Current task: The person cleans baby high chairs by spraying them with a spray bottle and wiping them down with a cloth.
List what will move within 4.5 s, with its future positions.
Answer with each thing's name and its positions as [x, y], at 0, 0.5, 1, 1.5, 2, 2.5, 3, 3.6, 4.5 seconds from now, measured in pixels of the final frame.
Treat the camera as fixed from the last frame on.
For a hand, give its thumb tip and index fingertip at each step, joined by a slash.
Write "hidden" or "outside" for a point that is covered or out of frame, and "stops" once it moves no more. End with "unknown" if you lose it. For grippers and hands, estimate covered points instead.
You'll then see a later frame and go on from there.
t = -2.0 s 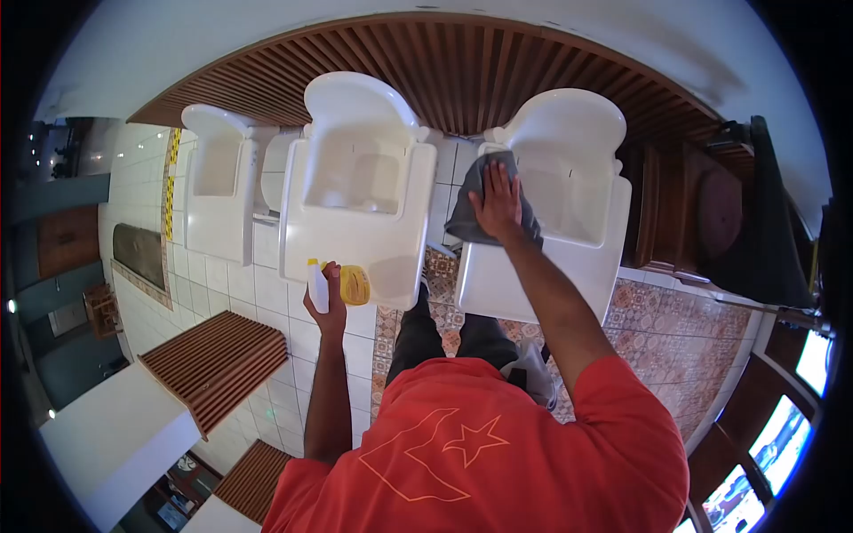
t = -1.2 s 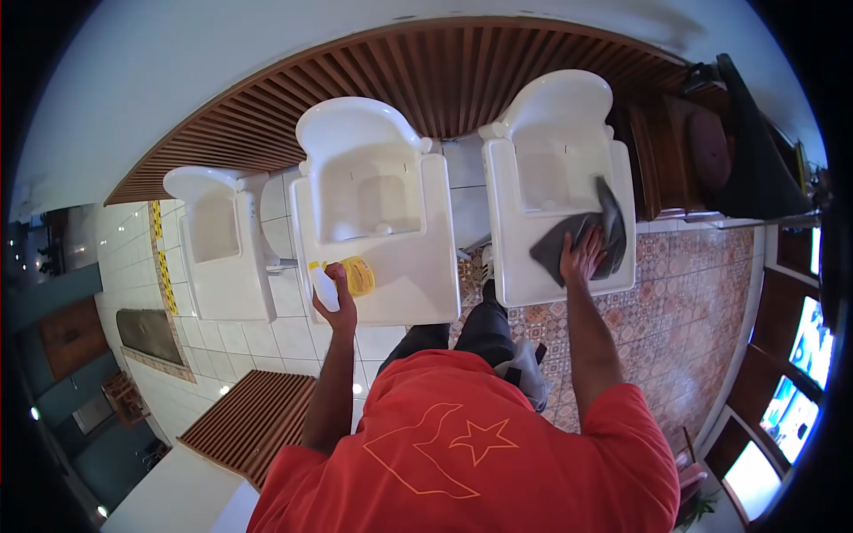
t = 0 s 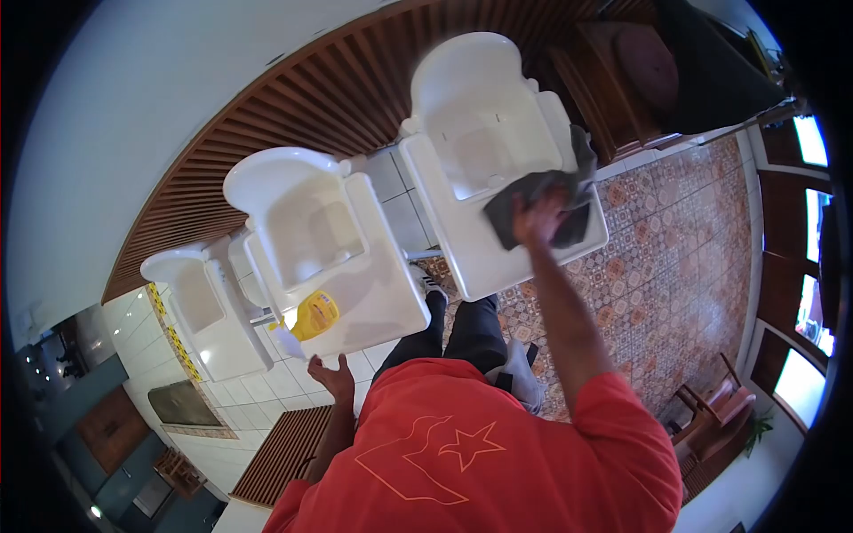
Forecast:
dark grey cloth: [546, 203] [570, 210] [542, 116] [570, 171] [557, 143] [540, 117] [577, 193] [540, 231] [550, 206]
left hand: [341, 356]/[314, 352] [438, 184]/[409, 172] [434, 166]/[405, 169] [434, 164]/[406, 169] [434, 166]/[406, 171] [434, 165]/[406, 171] [437, 164]/[410, 173] stops
right hand: [516, 195]/[553, 183] [548, 218]/[575, 195] [526, 119]/[536, 87] [556, 185]/[568, 167] [558, 165]/[563, 137] [531, 118]/[540, 92] [571, 214]/[583, 197] [542, 221]/[576, 215] [541, 210]/[551, 188]

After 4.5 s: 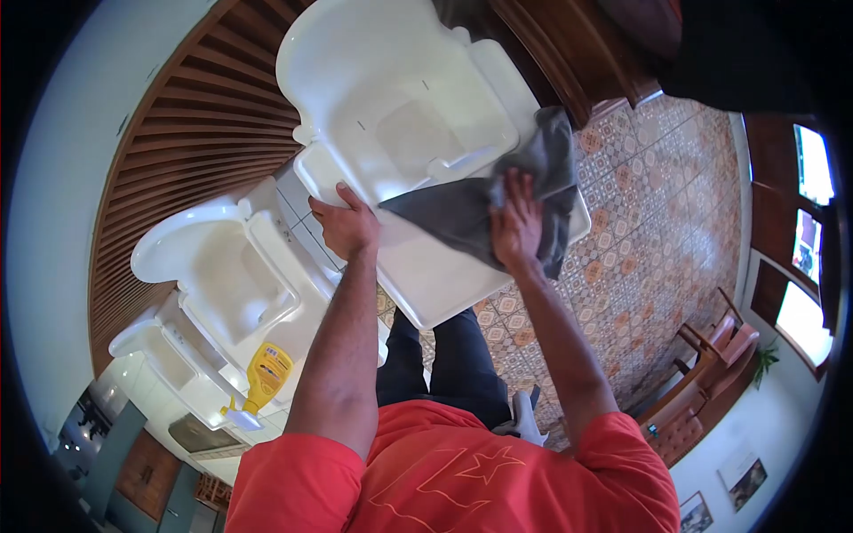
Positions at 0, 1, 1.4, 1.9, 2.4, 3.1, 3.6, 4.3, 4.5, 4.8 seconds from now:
dark grey cloth: [507, 203] [446, 182] [436, 113] [402, 187] [358, 156] [311, 120] [333, 122] outside [393, 19] [318, 28]
right hand: [495, 208]/[505, 177] [432, 175]/[436, 170] [416, 94]/[435, 87] [379, 191]/[381, 185] [342, 162]/[343, 150] [303, 150]/[294, 136] [327, 127]/[323, 118] [317, 37]/[303, 15] outside [289, 80]/[274, 48]

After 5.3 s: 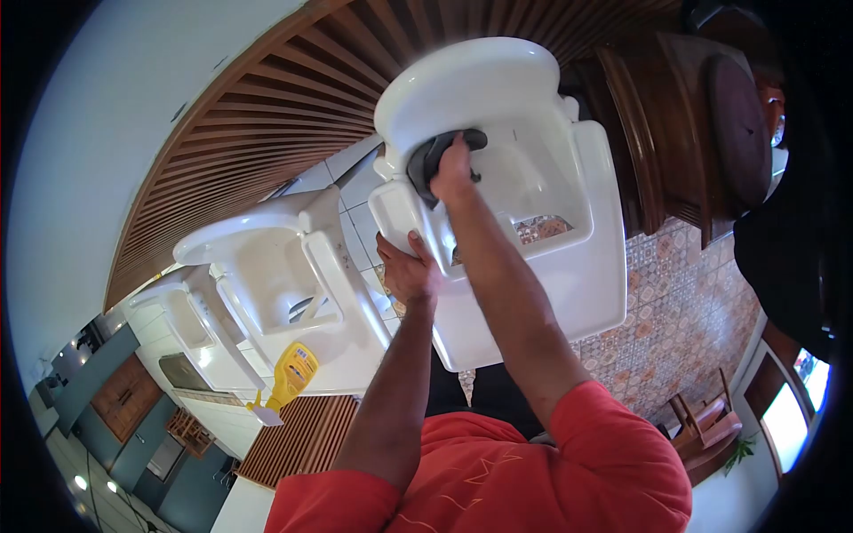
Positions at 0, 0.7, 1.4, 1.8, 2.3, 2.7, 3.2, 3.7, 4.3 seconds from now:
dark grey cloth: [437, 161] [474, 169] [518, 198] [610, 254] [587, 166] [585, 177] [585, 192] [594, 218] [543, 343]
right hand: [469, 126]/[459, 128] [464, 183]/[473, 160] [525, 199]/[527, 182] [626, 262]/[639, 222] [567, 173]/[561, 133] [573, 184]/[569, 143] [582, 204]/[575, 169] [591, 231]/[602, 203] [544, 357]/[554, 338]

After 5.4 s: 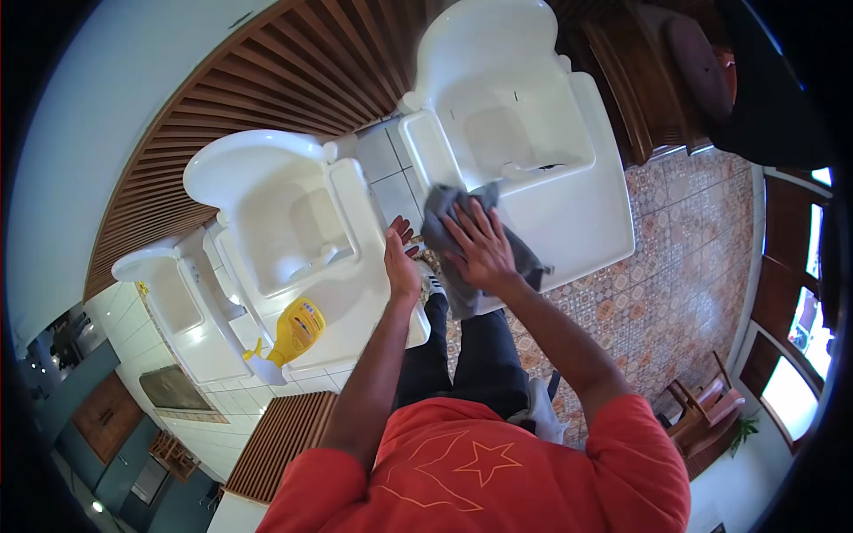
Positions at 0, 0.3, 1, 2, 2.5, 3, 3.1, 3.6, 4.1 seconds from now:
dark grey cloth: [473, 243] [574, 190] [555, 192] [531, 181] [509, 117] [516, 136] [519, 131] [472, 168] [449, 116]
left hand: [386, 229]/[400, 216] [442, 203]/[428, 195] [442, 198]/[425, 196] stops
right hand: [450, 254]/[447, 215] [572, 174]/[589, 154] [519, 170]/[531, 173] [517, 173]/[517, 172] [497, 103]/[518, 98] [518, 130]/[505, 116] [513, 114]/[508, 99] [451, 154]/[451, 151] [449, 87]/[443, 95]

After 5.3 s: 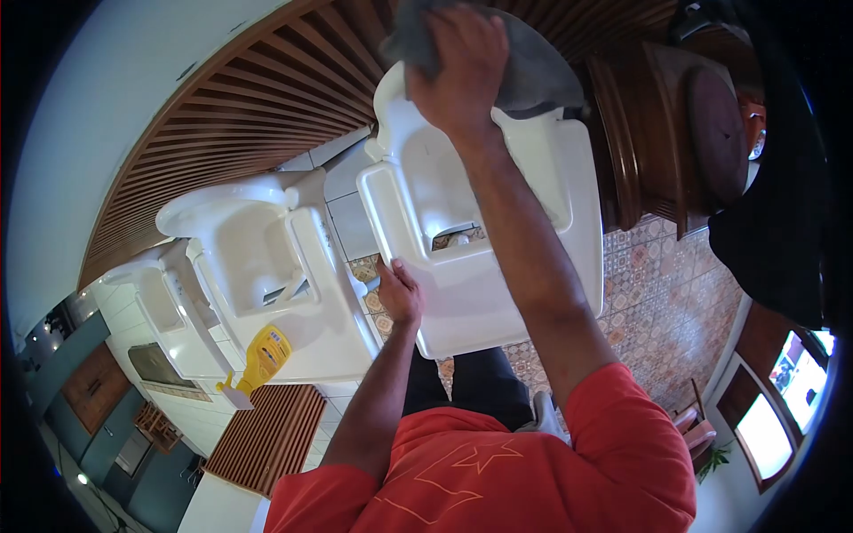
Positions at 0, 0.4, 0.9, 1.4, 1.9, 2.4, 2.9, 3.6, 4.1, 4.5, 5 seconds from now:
dark grey cloth: [496, 56] [533, 92] [423, 112] [521, 101] [492, 115] [433, 156] [422, 217] [396, 205] [502, 294] [481, 301] [542, 304]
left hand: [398, 259]/[384, 254] [398, 262]/[385, 257] [397, 260]/[380, 253] [397, 261]/[383, 258] [399, 261]/[384, 257] [397, 264]/[383, 254] [399, 261]/[384, 253] [411, 313]/[401, 293] [391, 365]/[391, 344] [395, 441]/[398, 433] [403, 439]/[421, 425]
right hand: [430, 50]/[463, 8] [564, 55]/[540, 60] [369, 152]/[359, 129] [561, 80]/[548, 72] [509, 97]/[529, 113] [433, 132]/[422, 147] [401, 245]/[411, 202] [381, 237]/[374, 203] [484, 328]/[478, 308] [435, 328]/[439, 305] [492, 304]/[514, 283]

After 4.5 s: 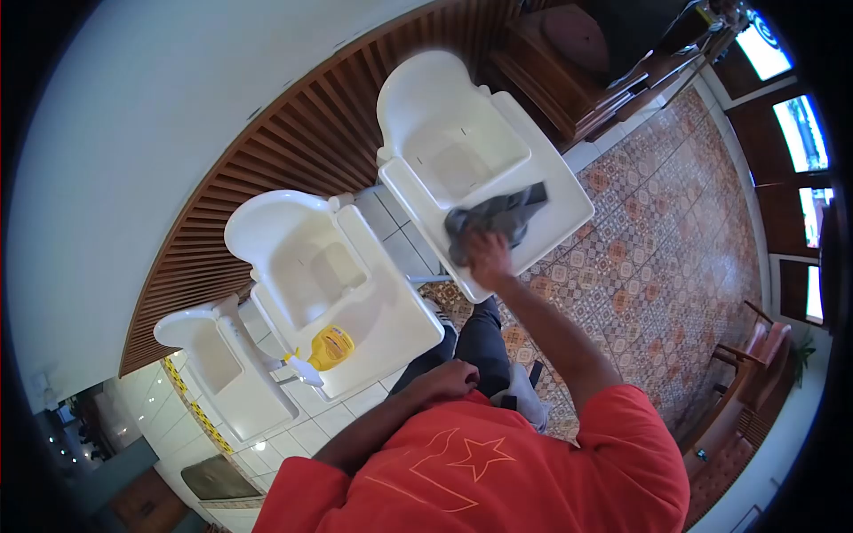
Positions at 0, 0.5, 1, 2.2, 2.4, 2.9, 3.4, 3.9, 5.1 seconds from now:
dark grey cloth: [493, 221] [537, 205] [545, 188] [534, 140] [519, 115] [512, 110] [513, 202] [521, 207] [455, 405]
left hand: [474, 387]/[475, 381] [482, 391]/[494, 374] [508, 372]/[512, 346] [532, 329]/[530, 305] [534, 331]/[537, 305] [536, 316]/[537, 298] [475, 305]/[477, 300] [412, 360]/[412, 353] [436, 427]/[437, 378]
right hand: [469, 260]/[465, 238] [502, 223]/[510, 200] [511, 202]/[518, 179] [518, 147]/[521, 129] [498, 123]/[498, 102] [493, 114]/[495, 97] [479, 227]/[481, 201] [495, 214]/[503, 199] [501, 391]/[484, 379]

